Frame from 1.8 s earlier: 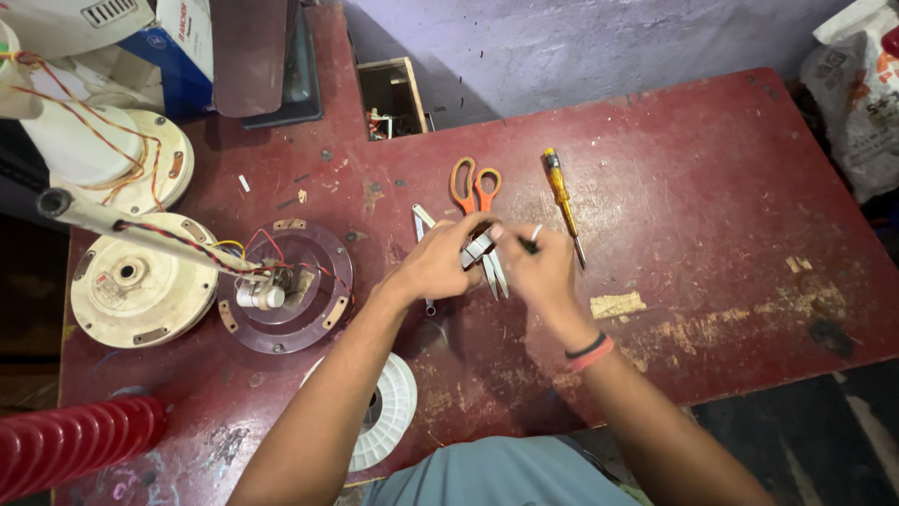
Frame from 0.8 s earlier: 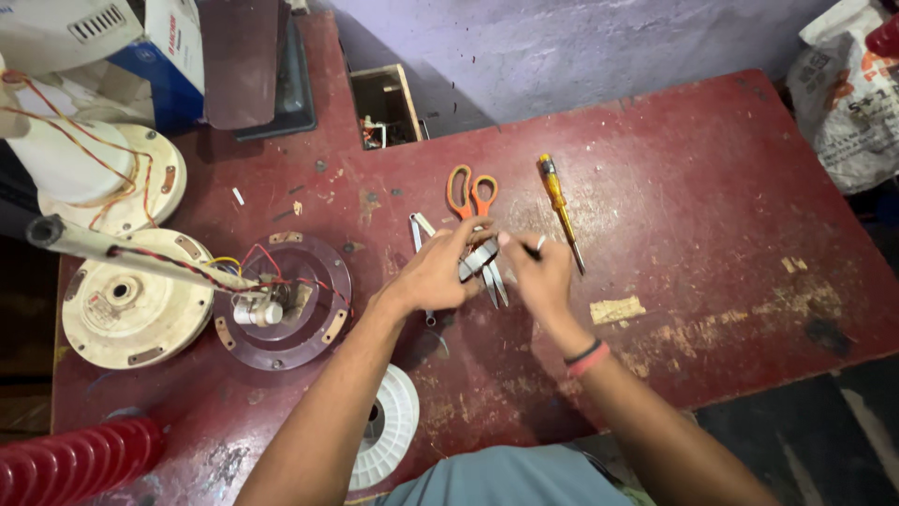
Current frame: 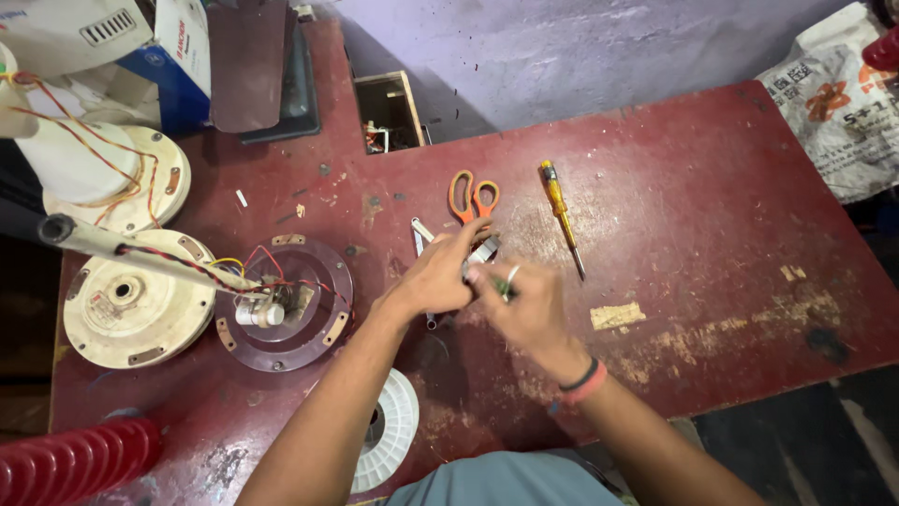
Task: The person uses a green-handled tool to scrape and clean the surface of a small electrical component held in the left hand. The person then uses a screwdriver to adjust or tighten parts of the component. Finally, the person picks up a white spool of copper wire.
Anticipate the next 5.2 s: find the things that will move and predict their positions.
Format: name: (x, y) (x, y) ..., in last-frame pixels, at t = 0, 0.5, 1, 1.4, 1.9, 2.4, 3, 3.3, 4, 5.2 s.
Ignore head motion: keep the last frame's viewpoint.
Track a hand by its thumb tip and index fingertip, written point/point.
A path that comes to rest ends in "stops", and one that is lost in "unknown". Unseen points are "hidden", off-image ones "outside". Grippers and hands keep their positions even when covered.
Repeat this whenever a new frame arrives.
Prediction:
round metal fan stator with copper windings: (479, 257) (478, 260) (463, 266) (467, 260) (466, 266) (469, 265) stops
green abrasive scraping strip: (503, 290) (558, 267) (561, 293) (535, 270) (477, 276) (483, 280) (482, 285) (488, 269) (487, 298) (484, 290)
left hand: (474, 282)/(489, 215) (493, 271)/(502, 234) (470, 270)/(493, 215) (484, 305)/(471, 205) (464, 313)/(472, 205) (472, 304)/(470, 212) (483, 302)/(469, 210) (480, 307)/(469, 208) (481, 305)/(478, 218) (479, 306)/(477, 218)
right hand: (476, 266)/(478, 257) (535, 256)/(538, 254) (550, 292)/(544, 276) (537, 270)/(537, 260) (469, 281)/(469, 264) (480, 279)/(476, 250) (473, 284)/(476, 259) (473, 255)/(480, 235) (469, 274)/(476, 250) (472, 278)/(478, 255)

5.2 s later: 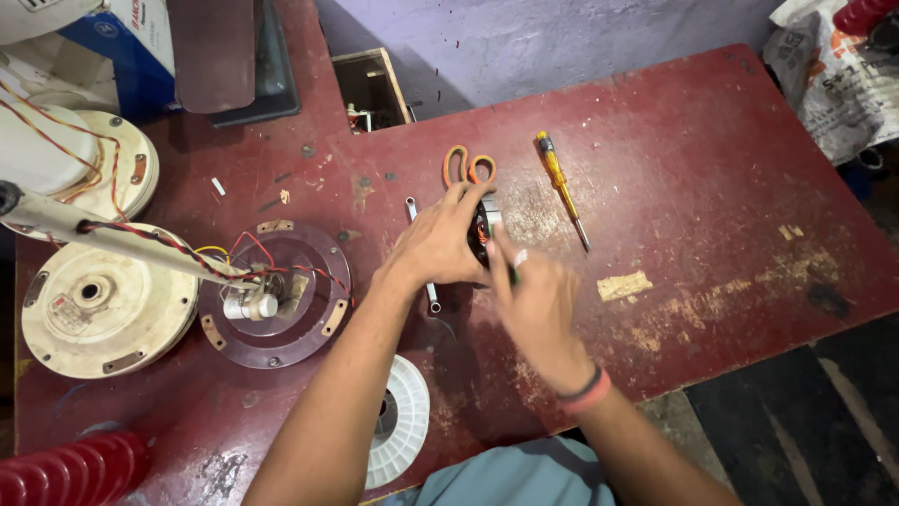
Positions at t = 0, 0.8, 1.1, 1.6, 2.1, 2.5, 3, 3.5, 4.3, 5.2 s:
green abrasive scraping strip: (503, 257) (505, 271) (506, 288) (502, 260) (497, 237) (494, 227) (497, 228) (496, 246) (490, 222) (503, 227)
left hand: (494, 277)/(487, 185) (492, 276)/(488, 187) (491, 279)/(492, 186) (488, 270)/(489, 183) (485, 270)/(490, 185) (488, 276)/(491, 184) (486, 278)/(491, 187) (483, 271)/(488, 182) (481, 267)/(492, 180) (475, 290)/(493, 186)
right hand: (490, 245)/(494, 221) (491, 260)/(494, 234) (486, 261)/(495, 221) (479, 258)/(494, 214) (475, 243)/(495, 197) (477, 244)/(496, 202) (480, 243)/(494, 203) (475, 276)/(498, 224) (465, 261)/(495, 202) (484, 254)/(502, 204)

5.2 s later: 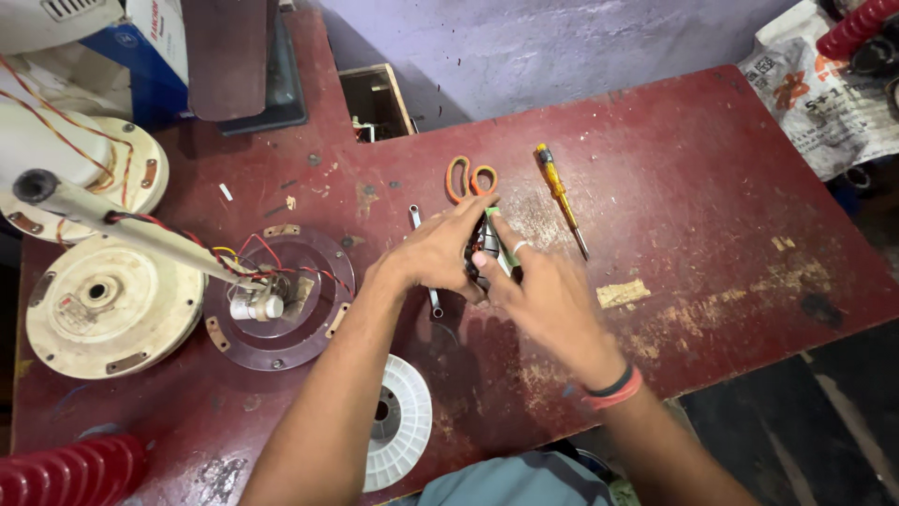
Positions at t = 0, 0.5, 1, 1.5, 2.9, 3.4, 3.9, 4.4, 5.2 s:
green abrasive scraping strip: (500, 236) (546, 229) (545, 216) (495, 236) (487, 230) (492, 228) (505, 234) (518, 234) (558, 264)
left hand: (473, 297)/(490, 197) (489, 258)/(499, 209) (493, 264)/(505, 212) (491, 268)/(498, 187) (490, 266)/(496, 183) (495, 262)/(504, 190) (445, 288)/(447, 234) (466, 290)/(462, 258) (505, 264)/(494, 247)
right hand: (482, 262)/(500, 214) (543, 238)/(534, 217) (548, 218)/(554, 208) (493, 246)/(494, 219) (483, 241)/(487, 225) (499, 234)/(499, 224) (507, 238)/(508, 224) (523, 234)/(520, 224) (553, 270)/(556, 256)

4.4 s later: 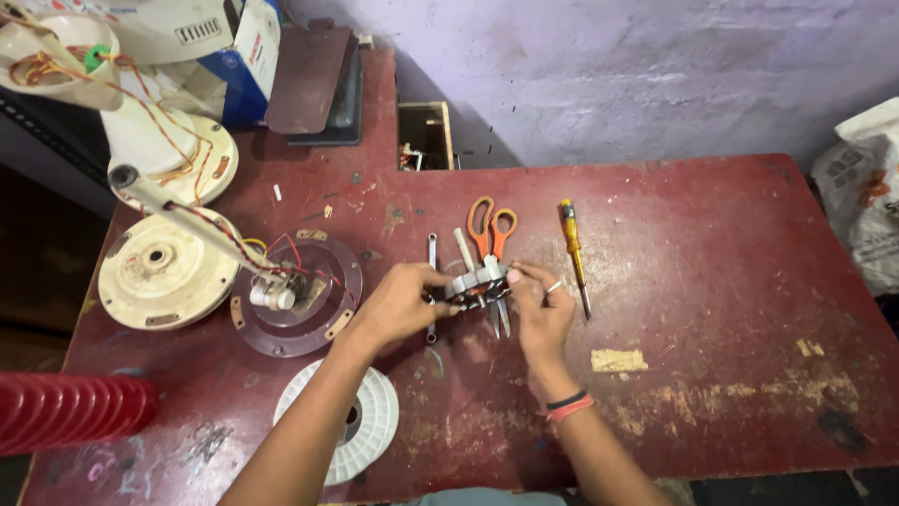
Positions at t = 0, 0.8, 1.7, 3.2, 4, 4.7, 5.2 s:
round metal fan stator with copper windings: (476, 287) (484, 289) (458, 246) (446, 256) (455, 247) stops
green abrasive scraping strip: (513, 274) (544, 310) (481, 233) (463, 241) (474, 218) (466, 237) (472, 220)
left hand: (452, 315)/(456, 286) (491, 299)/(485, 281) (458, 250)/(445, 237) (457, 269)/(470, 234) (460, 273)/(465, 220) (457, 271)/(473, 221) (459, 276)/(465, 220)
right hand: (517, 275)/(517, 265) (539, 314)/(544, 301) (478, 236)/(484, 224) (450, 251)/(456, 244) (467, 225)/(468, 222) (454, 251)/(459, 245) (464, 228)/(465, 221)

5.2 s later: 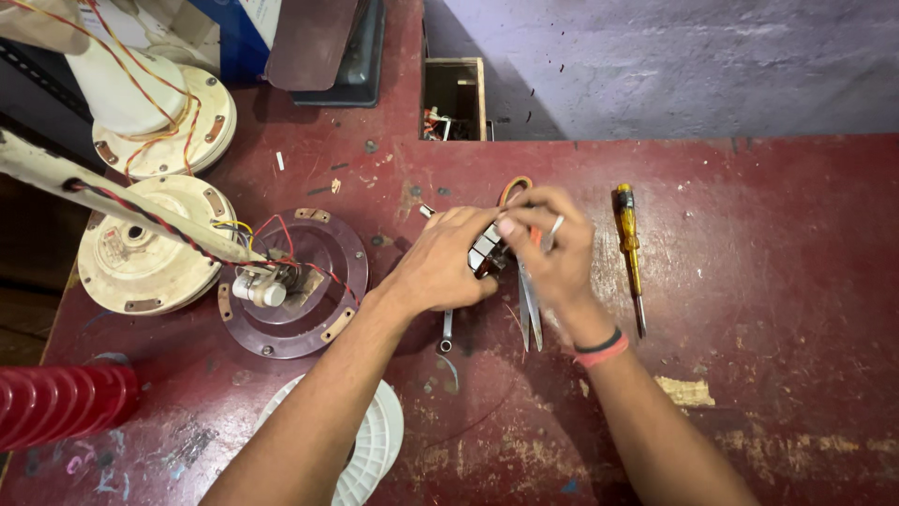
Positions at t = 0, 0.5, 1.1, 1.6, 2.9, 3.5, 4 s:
green abrasive scraping strip: (508, 219) (499, 232) (487, 247) (512, 222) (502, 225) (511, 232) (521, 221)
right hand: (498, 229)/(500, 219) (485, 256)/(490, 248) (476, 268)/(479, 260) (502, 228)/(501, 217) (498, 235)/(497, 228) (495, 254)/(499, 250) (514, 223)/(513, 215)

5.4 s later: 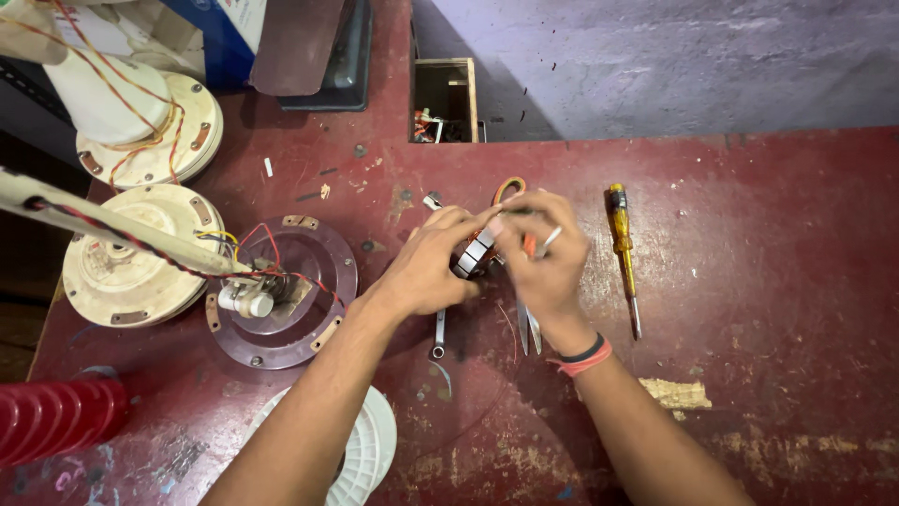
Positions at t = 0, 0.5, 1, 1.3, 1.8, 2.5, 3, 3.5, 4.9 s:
green abrasive scraping strip: (503, 219) (491, 239) (483, 243) (483, 249) (506, 223) (499, 232) (513, 210) (511, 212) (522, 210)
right hand: (486, 226)/(494, 226) (471, 248)/(482, 248) (466, 258)/(473, 252) (466, 263)/(476, 256) (487, 231)/(492, 226) (474, 246)/(481, 236) (507, 218)/(506, 208) (506, 217)/(510, 209) (496, 226)/(500, 214)

